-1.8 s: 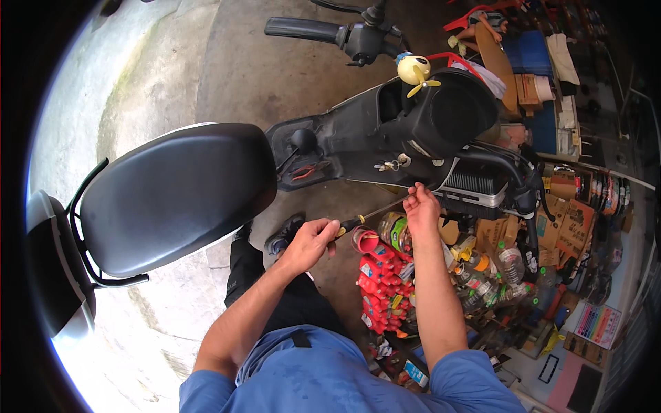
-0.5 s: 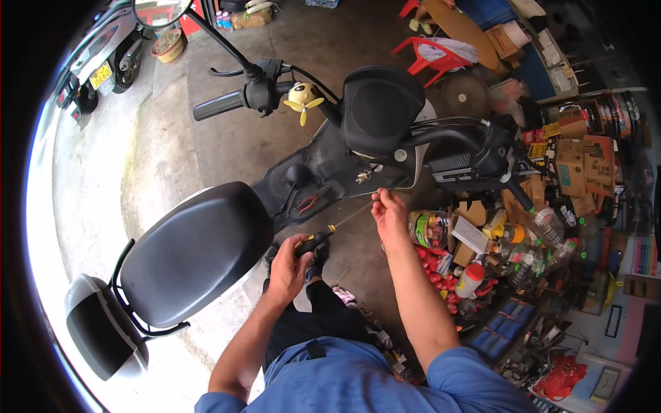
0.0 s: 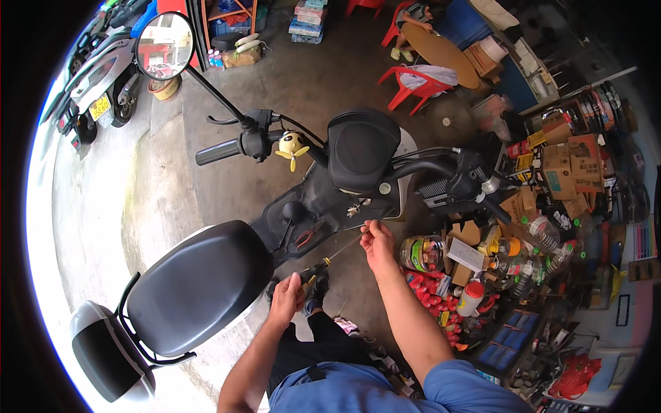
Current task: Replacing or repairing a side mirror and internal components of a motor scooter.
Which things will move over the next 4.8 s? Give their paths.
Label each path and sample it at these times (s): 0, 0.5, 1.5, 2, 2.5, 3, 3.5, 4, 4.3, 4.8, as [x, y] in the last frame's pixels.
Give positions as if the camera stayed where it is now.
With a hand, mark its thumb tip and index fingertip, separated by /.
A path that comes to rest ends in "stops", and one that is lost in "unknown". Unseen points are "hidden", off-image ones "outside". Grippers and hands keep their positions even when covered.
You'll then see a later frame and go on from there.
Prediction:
left hand: [301, 277]/[305, 283] [297, 273]/[308, 283] [301, 280]/[303, 278] [303, 284]/[300, 276] [297, 280]/[299, 278] [303, 279]/[298, 272] [317, 271]/[312, 275] [321, 267]/[317, 279] stops
right hand: [375, 219]/[369, 222] [375, 219]/[369, 221] [375, 217]/[373, 220] [378, 216]/[376, 219] [377, 216]/[373, 218] [375, 218]/[374, 220] [385, 214]/[393, 209] stops

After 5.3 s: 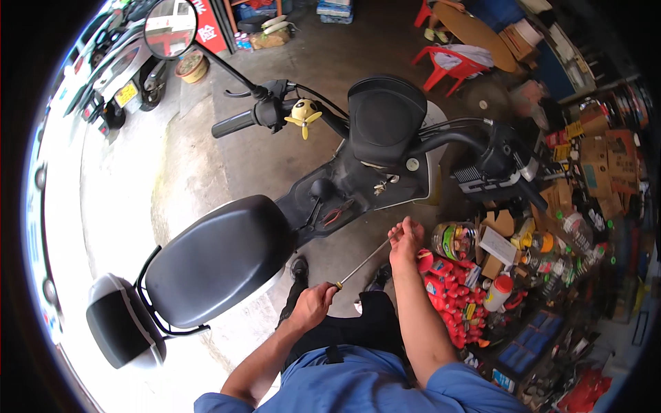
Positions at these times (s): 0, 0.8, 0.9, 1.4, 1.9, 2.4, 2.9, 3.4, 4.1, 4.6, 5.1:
long screwdriver with black and yellow handle: [351, 274] [325, 234] [319, 223] [316, 210] [316, 209] [319, 217] [340, 228] [341, 240] [340, 228] [342, 228] [337, 232]
left hand: [335, 288]/[333, 291] [321, 255]/[327, 257] [315, 245]/[320, 246] [312, 232]/[320, 233] [316, 233]/[325, 232] [320, 240]/[328, 239] [339, 254]/[341, 254] [332, 257]/[328, 254] [323, 244]/[318, 237] stops
right hand: [407, 217]/[410, 220] [358, 221]/[360, 221] [345, 213]/[346, 212] [330, 202]/[330, 200] [333, 202]/[333, 199] [325, 206]/[326, 205] [422, 205]/[421, 203] [380, 221]/[375, 219] [371, 208]/[368, 208] [372, 207]/[369, 208] unknown

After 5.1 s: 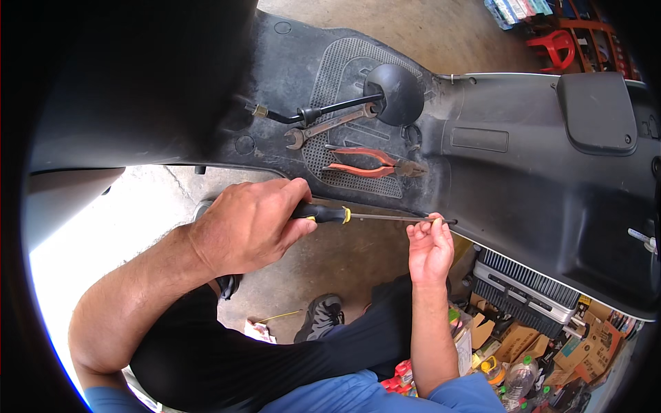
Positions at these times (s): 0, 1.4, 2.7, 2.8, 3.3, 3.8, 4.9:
long screwdriver with black and yellow handle: [362, 216] [403, 239] [281, 282] [279, 288] [338, 264] [365, 271] [353, 271]
left hand: [305, 225]/[299, 201] [313, 235]/[296, 234] [261, 291]/[229, 283] [263, 297]/[231, 286] [295, 276]/[264, 265] [346, 284]/[314, 283] [325, 297]/[302, 301]

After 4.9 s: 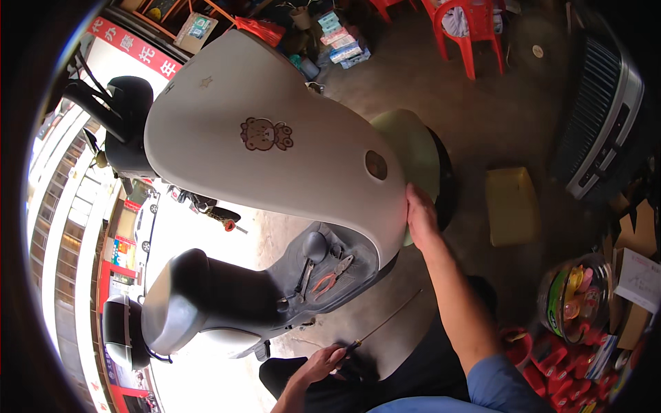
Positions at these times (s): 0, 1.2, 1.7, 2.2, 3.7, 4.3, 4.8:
long screwdriver with black and yellow handle: [372, 331] [345, 347] [332, 353] [339, 333] [356, 386] [468, 402] [553, 236]
left hand: [343, 350]/[345, 359] [343, 355]/[334, 353] [323, 372]/[317, 358] [314, 360]/[311, 345] outside [319, 388]/[329, 365] [248, 221]/[260, 232]
right hand: [410, 185]/[400, 185] [419, 139]/[408, 136] [452, 143]/[447, 137] [475, 156]/[471, 145] outside outside [564, 297]/[559, 306]

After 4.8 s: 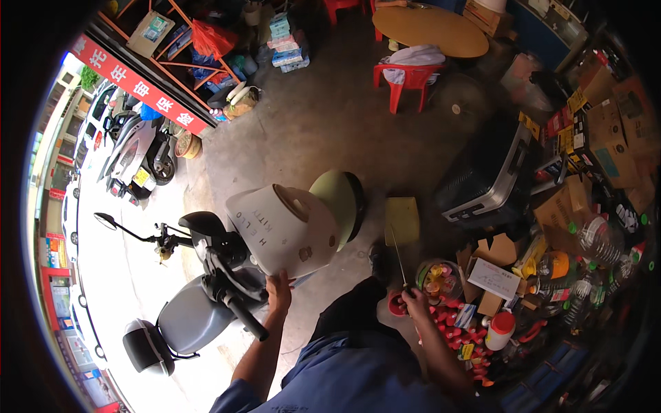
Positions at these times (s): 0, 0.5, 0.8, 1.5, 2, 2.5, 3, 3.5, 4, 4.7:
long screwdriver with black and yellow handle: [402, 271] [378, 167] [363, 136] [315, 95] [240, 111] [187, 153] [181, 202] [193, 223] [204, 239] [223, 237]
black scooter handlebar with mirror and instrument pod: [210, 237] [210, 237] [210, 237] [210, 237] [210, 237] [256, 259] [211, 262] [217, 283] [226, 283] [226, 283]
left hand: [284, 270]/[281, 269] [296, 278]/[289, 283] [300, 293]/[291, 299] [314, 160]/[313, 163] [154, 216]/[154, 224] [172, 264]/[181, 268] [175, 196]/[178, 200] [195, 156]/[206, 168] [241, 222]/[244, 225] [261, 211]/[265, 212]
right hand: [403, 292]/[402, 294] [389, 184]/[390, 188] [379, 140]/[380, 144] [329, 90]/[334, 93] [251, 103]/[255, 103] [190, 145]/[193, 143] [175, 187]/[179, 193] [175, 218]/[179, 226] [179, 246]/[186, 250] [193, 254]/[202, 256]

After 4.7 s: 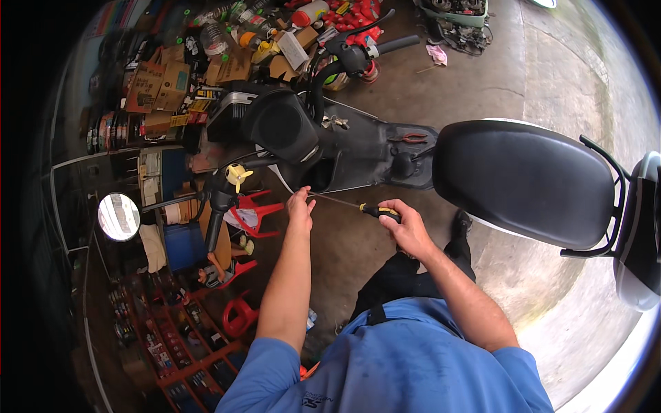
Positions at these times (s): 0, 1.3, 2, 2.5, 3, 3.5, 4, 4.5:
long screwdriver with black and yellow handle: [352, 204] [361, 202] [363, 199] [363, 195] [363, 196] [361, 194] stops
left hand: [303, 188]/[307, 186] [307, 186]/[313, 187] [308, 185]/[314, 187] [347, 192]/[353, 192] [379, 190]/[383, 193] stops
right hand: [383, 219]/[382, 209] [391, 212]/[388, 205] [396, 203]/[392, 201] [395, 212]/[392, 198] [400, 199]/[399, 194] [406, 195]/[402, 196] [404, 193]/[400, 193] [407, 186]/[400, 191]

